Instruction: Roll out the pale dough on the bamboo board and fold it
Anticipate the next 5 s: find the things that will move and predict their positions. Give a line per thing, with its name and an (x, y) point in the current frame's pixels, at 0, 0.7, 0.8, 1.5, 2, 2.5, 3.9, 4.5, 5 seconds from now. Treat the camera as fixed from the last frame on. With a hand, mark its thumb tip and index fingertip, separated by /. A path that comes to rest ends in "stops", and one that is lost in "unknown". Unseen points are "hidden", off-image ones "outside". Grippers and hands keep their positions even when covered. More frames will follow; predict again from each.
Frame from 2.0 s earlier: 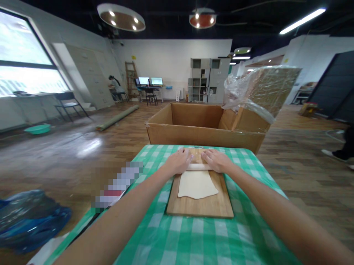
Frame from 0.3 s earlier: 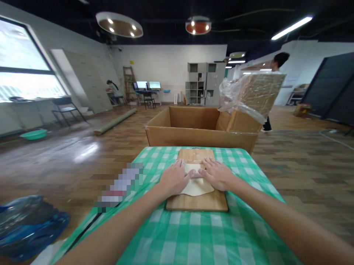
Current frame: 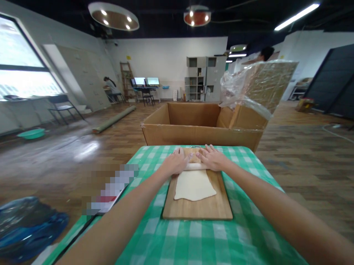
wooden rolling pin: (195, 166) (195, 174) (196, 181) (195, 156) (204, 166) (189, 189) (188, 179) (188, 184) (188, 181)
pale dough sheet: (195, 184) (195, 184) (195, 184) (194, 184) (195, 189) (193, 194) stops
left hand: (189, 159)/(189, 154) (192, 172)/(186, 161) (193, 180)/(187, 165) (178, 201)/(180, 193) (177, 186)/(177, 190) (175, 182)/(179, 174) (180, 171)/(182, 161) (179, 178)/(178, 167) (180, 174)/(178, 163)
right hand: (200, 160)/(196, 156) (198, 171)/(203, 159) (199, 180)/(203, 163) (206, 168)/(205, 167) (213, 183)/(217, 182) (196, 193)/(200, 189) (191, 173)/(192, 165) (190, 184)/(193, 166) (190, 178)/(192, 164)

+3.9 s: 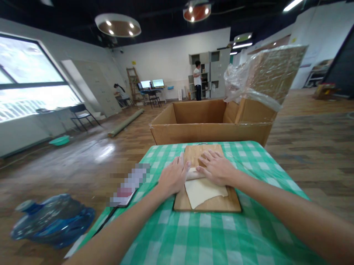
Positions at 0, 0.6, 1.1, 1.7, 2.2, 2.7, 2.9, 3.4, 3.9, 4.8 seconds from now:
wooden rolling pin: (196, 174) (197, 179) (196, 176) (196, 172) (196, 178) (196, 165) (195, 168) (197, 186) (195, 166) (196, 185)
left hand: (187, 166)/(189, 158) (187, 173)/(186, 164) (188, 170)/(185, 159) (188, 166)/(188, 157) (189, 175)/(185, 164) (189, 161)/(189, 154) (188, 162)/(189, 157) (188, 203)/(184, 176) (189, 158)/(186, 150) (192, 210)/(184, 179)
right hand: (198, 169)/(199, 160) (198, 179)/(200, 162) (198, 173)/(199, 160) (196, 169)/(199, 158) (197, 177)/(199, 163) (196, 154)/(199, 150) (195, 160)/(200, 153) (200, 212)/(201, 176) (195, 158)/(199, 150) (201, 211)/(201, 176)

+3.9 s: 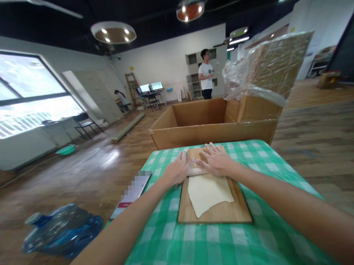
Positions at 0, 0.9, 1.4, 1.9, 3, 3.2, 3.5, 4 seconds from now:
wooden rolling pin: (198, 171) (200, 194) (198, 174) (197, 171) (198, 167) (198, 170) (197, 186) (196, 175)
left hand: (191, 162)/(188, 155) (197, 222)/(187, 188) (191, 169)/(187, 159) (191, 164)/(191, 155) unknown
right hand: (198, 164)/(201, 154) (208, 224)/(204, 183) (198, 169)/(200, 158) (196, 166)/(201, 155) (200, 162)/(197, 158) (197, 166)/(201, 156) (201, 205)/(203, 174) (197, 172)/(200, 160)

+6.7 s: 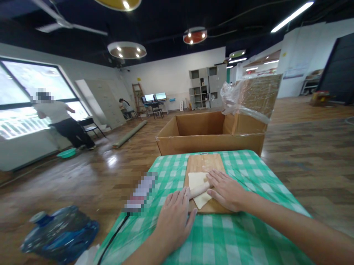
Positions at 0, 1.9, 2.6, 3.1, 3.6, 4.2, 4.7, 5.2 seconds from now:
wooden rolling pin: (198, 191) (197, 170) (197, 189) (196, 174) (195, 173) (196, 188) (197, 170) (197, 177)
left hand: (195, 209)/(192, 191) (191, 163)/(190, 160) (192, 208)/(189, 185) (191, 168)/(189, 162) (190, 166)/(190, 163) (188, 203)/(187, 182) (192, 163)/(191, 158) (188, 176)/(187, 169)
right hand: (208, 192)/(206, 177) (197, 162)/(201, 157) (205, 213)/(205, 183) unknown

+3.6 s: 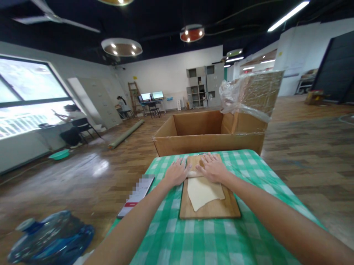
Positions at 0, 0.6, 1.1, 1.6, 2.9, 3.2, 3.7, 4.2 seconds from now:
wooden rolling pin: (195, 174) (196, 191) (196, 171) (196, 179) (202, 177) (203, 182) (203, 169) (203, 173)
left hand: (189, 167)/(188, 164) (188, 207)/(186, 185) (191, 163)/(190, 159) (187, 178)/(186, 170) (196, 170)/(195, 163) (198, 178)/(194, 166) (200, 159)/(199, 155) (201, 166)/(199, 159)
right hand: (197, 167)/(202, 158) (205, 209)/(203, 184) (201, 165)/(199, 162) (199, 183)/(201, 170) (207, 177)/(210, 166) (207, 186)/(208, 172) (206, 159)/(211, 156) (206, 169)/(210, 161)

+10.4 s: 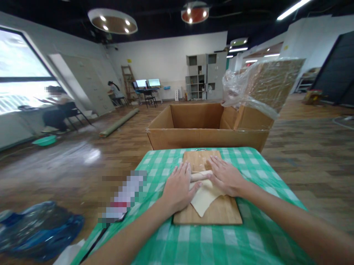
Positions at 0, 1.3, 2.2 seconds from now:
wooden rolling pin: (201, 176) (201, 171) (196, 165)
left hand: (200, 182)/(191, 165) (198, 170)/(189, 157) (187, 162)/(187, 155)
right hand: (208, 176)/(209, 161) (207, 167)/(207, 153) (200, 157)/(199, 152)

